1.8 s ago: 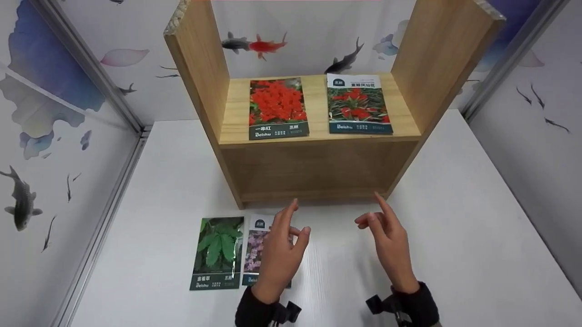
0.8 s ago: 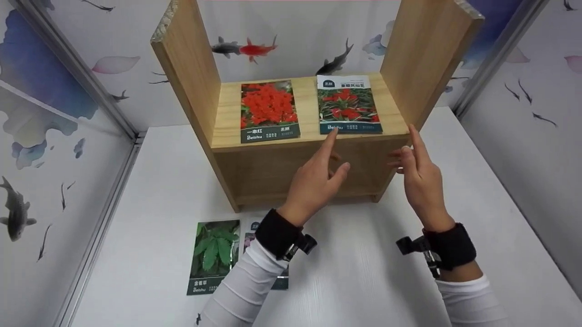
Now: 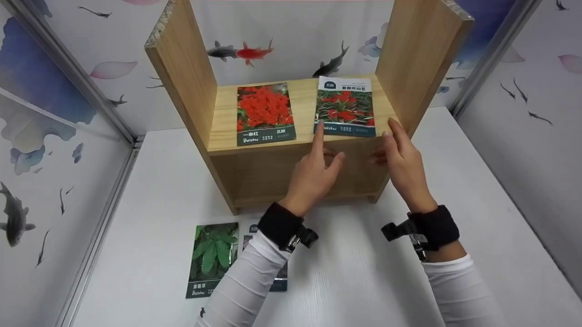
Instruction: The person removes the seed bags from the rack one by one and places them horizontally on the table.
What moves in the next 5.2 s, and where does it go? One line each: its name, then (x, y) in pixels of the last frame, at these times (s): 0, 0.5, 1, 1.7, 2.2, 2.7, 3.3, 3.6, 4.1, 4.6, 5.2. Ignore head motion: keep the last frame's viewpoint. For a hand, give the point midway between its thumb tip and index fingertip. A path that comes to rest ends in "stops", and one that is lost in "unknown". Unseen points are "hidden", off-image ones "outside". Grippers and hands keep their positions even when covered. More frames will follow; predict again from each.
white-topped red balsam seed bag: (345, 106) (345, 107) (344, 106) (345, 108) (345, 118) (344, 127) (338, 143) (335, 152) (333, 164) (328, 173) (324, 182)
left hand: (335, 139) (326, 130) (328, 130) (328, 135) (327, 145) (324, 156) (319, 174) (314, 187) (312, 204) (307, 213) (303, 222)
right hand: (390, 127) (380, 122) (373, 120) (372, 125) (374, 135) (373, 144) (371, 159) (368, 169) (368, 184) (364, 193) (359, 203)

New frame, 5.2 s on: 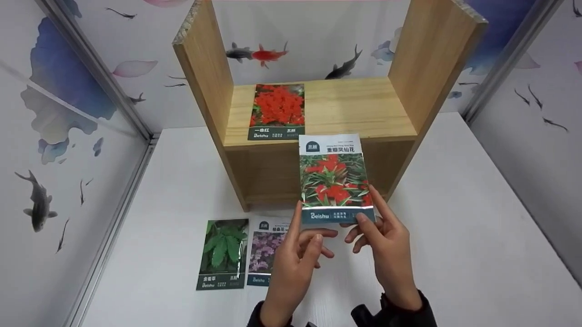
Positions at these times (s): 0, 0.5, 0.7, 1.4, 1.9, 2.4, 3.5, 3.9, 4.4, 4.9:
white-topped red balsam seed bag: (335, 178) (330, 183) (330, 186) (328, 198) (323, 203) (322, 206) (322, 215) (322, 219) (319, 222) (320, 227)
left hand: (314, 216) (310, 222) (310, 224) (307, 235) (305, 237) (304, 240) (306, 244) (307, 248) (307, 251) (308, 256)
right hand: (369, 201) (362, 208) (361, 211) (359, 220) (353, 223) (350, 226) (346, 237) (344, 240) (342, 242) (342, 246)

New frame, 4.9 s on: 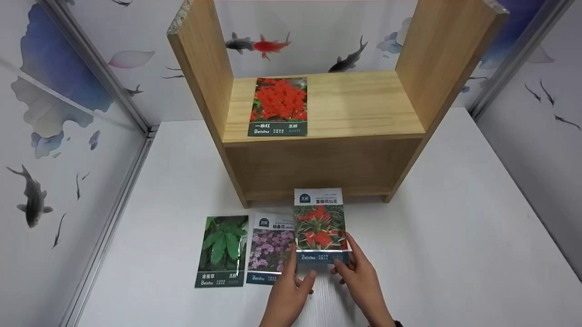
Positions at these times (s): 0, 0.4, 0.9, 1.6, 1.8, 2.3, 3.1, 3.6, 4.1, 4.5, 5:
white-topped red balsam seed bag: (321, 225) (320, 229) (320, 233) (320, 237) (320, 239) (322, 242) stops
left hand: (309, 255) (308, 257) (308, 260) (308, 264) (308, 265) (310, 266) (313, 269) (317, 274) stops
right hand: (344, 246) (344, 249) (344, 253) (343, 256) (343, 258) (344, 261) (347, 266) stops

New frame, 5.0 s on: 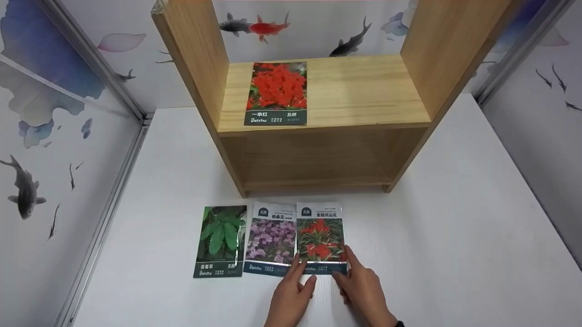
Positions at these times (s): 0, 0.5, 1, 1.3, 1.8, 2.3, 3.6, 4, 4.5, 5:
left hand: (316, 268) (318, 265) (312, 257) (296, 246) (272, 222) (252, 196) (250, 141) (249, 135) (250, 124) (253, 118)
right hand: (343, 260) (345, 258) (344, 260) (348, 256) (354, 228) (356, 201) (341, 144) (338, 134) (328, 122) (319, 115)

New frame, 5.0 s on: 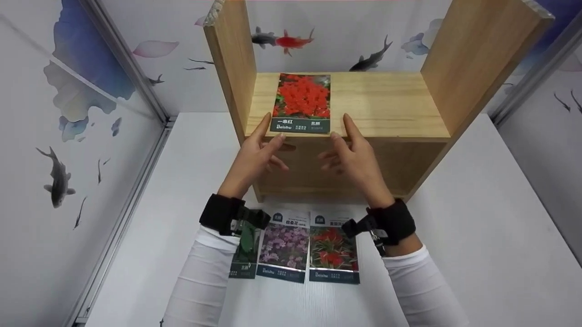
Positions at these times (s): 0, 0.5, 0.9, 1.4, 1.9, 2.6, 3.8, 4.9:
red salvia seed bag: (302, 103) (307, 102) (311, 106) (321, 112) (331, 123) (336, 140) (354, 178) (371, 204)
left hand: (280, 124) (289, 120) (290, 124) (298, 133) (307, 144) (312, 165) (328, 208) (350, 228)
right hand: (343, 125) (336, 119) (343, 121) (351, 130) (363, 143) (370, 164) (395, 205) (406, 230)

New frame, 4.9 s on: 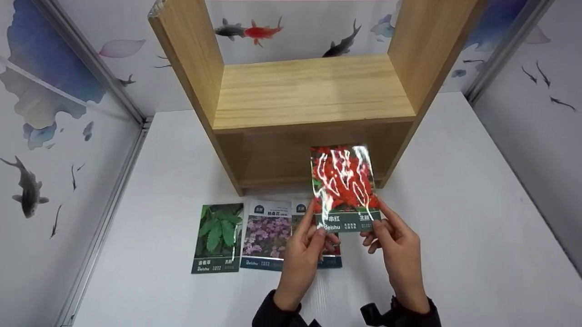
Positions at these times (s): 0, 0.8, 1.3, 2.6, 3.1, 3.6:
red salvia seed bag: (344, 187) (357, 207) (364, 220) (363, 228) stops
left hand: (323, 213) (338, 228) (348, 241) (351, 250) stops
right hand: (379, 210) (385, 229) (392, 242) (393, 247) stops

